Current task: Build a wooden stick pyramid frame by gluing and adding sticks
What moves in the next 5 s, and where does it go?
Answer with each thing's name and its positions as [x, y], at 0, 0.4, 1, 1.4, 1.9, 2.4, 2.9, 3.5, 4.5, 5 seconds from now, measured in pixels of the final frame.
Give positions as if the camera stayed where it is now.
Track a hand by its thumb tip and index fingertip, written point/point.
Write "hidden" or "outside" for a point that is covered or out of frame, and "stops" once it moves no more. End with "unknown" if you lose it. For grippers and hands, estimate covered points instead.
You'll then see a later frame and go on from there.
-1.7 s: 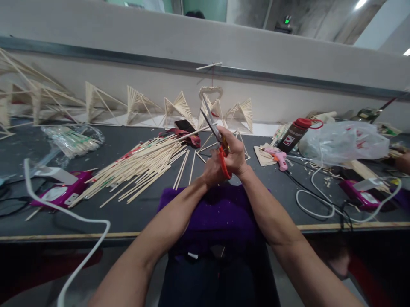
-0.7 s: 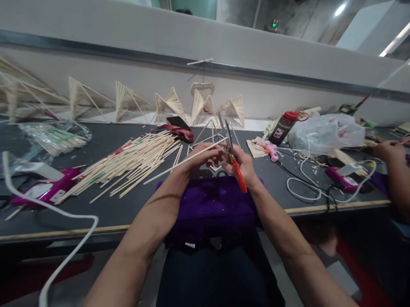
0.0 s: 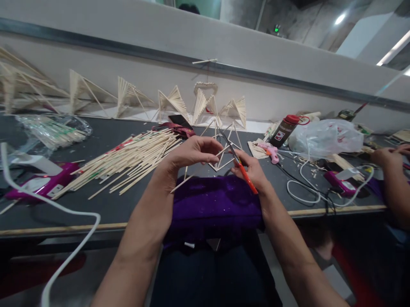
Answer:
scissors with red and yellow handles: [239, 164] [236, 162] [232, 163] [232, 162] [234, 161] [235, 164] [231, 163] stops
thin wooden stick: [199, 168] [215, 151] [216, 151] [216, 151] [215, 151] [215, 154] [213, 150] stops
left hand: [219, 162]/[223, 154] [220, 149]/[225, 148] [223, 150]/[226, 149] [223, 150]/[226, 148] [226, 149]/[227, 150] [226, 150]/[227, 154] [222, 150]/[221, 153] [224, 150]/[226, 150] [224, 150]/[220, 159] [222, 152]/[222, 152]
right hand: [231, 172]/[228, 155] [229, 167]/[230, 150] [228, 167]/[228, 150] [228, 167]/[228, 150] [226, 167]/[229, 148] [224, 171]/[229, 146] [230, 167]/[226, 152] [228, 166]/[229, 148] [227, 169]/[225, 150] [228, 166]/[226, 152]

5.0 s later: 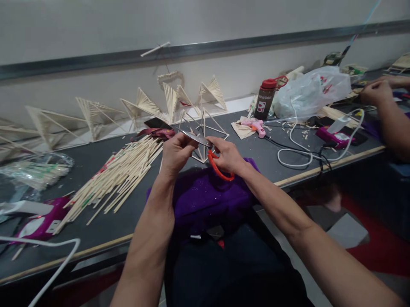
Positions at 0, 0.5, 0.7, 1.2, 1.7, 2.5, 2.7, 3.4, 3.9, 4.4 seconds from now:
scissors with red and yellow handles: [210, 151] [210, 152] [211, 153] [211, 153] [210, 152] [210, 152] [210, 151] [211, 151] [210, 152] [224, 137]
thin wooden stick: [186, 144] [187, 146] [187, 146] [188, 145] [187, 144] [188, 145] [189, 145] [189, 144] [189, 144] [190, 135]
left hand: [196, 144]/[197, 144] [195, 142]/[195, 151] [196, 142]/[195, 153] [194, 144]/[195, 152] [195, 142]/[197, 145] [195, 142]/[196, 150] [196, 144]/[198, 146] [197, 143]/[198, 151] [195, 143]/[196, 151] [189, 134]/[192, 135]
right hand: [209, 156]/[203, 142] [203, 162]/[202, 139] [203, 161]/[201, 140] [209, 156]/[202, 144] [204, 159]/[202, 138] [208, 156]/[202, 142] [209, 156]/[203, 143] [203, 162]/[201, 140] [208, 157]/[203, 144] [216, 142]/[218, 127]

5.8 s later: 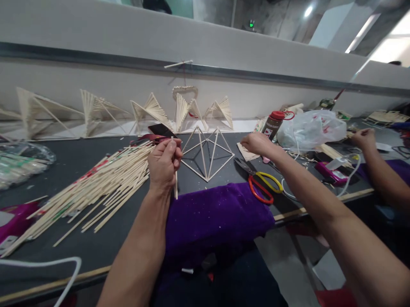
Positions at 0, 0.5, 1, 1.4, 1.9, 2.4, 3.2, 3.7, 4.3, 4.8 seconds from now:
thin wooden stick: [175, 170] [179, 162] [185, 162] [193, 163] [210, 146] [210, 157] [205, 148] stops
left hand: [178, 140]/[181, 143] [184, 144]/[188, 146] [195, 148]/[196, 149] [199, 149]/[200, 156] [210, 164]/[211, 170] [215, 164]/[213, 168] [198, 127]/[192, 122] [201, 127]/[198, 126] [205, 130]/[202, 128] [204, 130]/[203, 128]
right hand: [244, 145]/[243, 148] [215, 137]/[213, 138] unknown

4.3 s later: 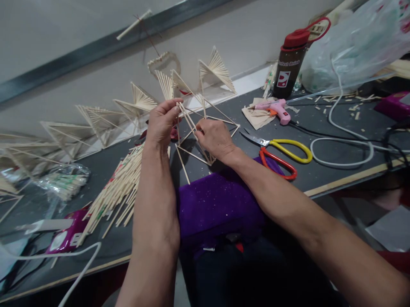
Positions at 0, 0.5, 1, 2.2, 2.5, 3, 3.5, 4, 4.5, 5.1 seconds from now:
right hand: [196, 131]/[197, 132] [200, 131]/[197, 133] [202, 131]/[198, 131] [202, 132]/[198, 131] [202, 133]/[197, 131] [203, 132]/[197, 131] [199, 130]/[197, 130] [199, 131]/[194, 121] [214, 145]/[214, 149] [211, 162]/[213, 162]

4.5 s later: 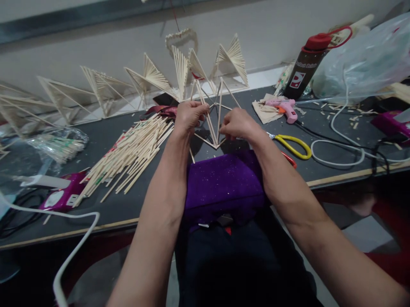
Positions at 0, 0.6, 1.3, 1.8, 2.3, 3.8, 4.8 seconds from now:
left hand: [210, 107]/[207, 111] [211, 108]/[207, 112] [211, 108]/[207, 110] [212, 110]/[208, 111] [210, 110]/[207, 110] [208, 110]/[203, 111] [210, 117]/[208, 115]
right hand: [222, 130]/[221, 134] [216, 146]/[218, 146] [218, 145]/[218, 147] [219, 144]/[219, 146] [215, 147]/[216, 149] [213, 148]/[212, 152] [214, 148]/[216, 150]

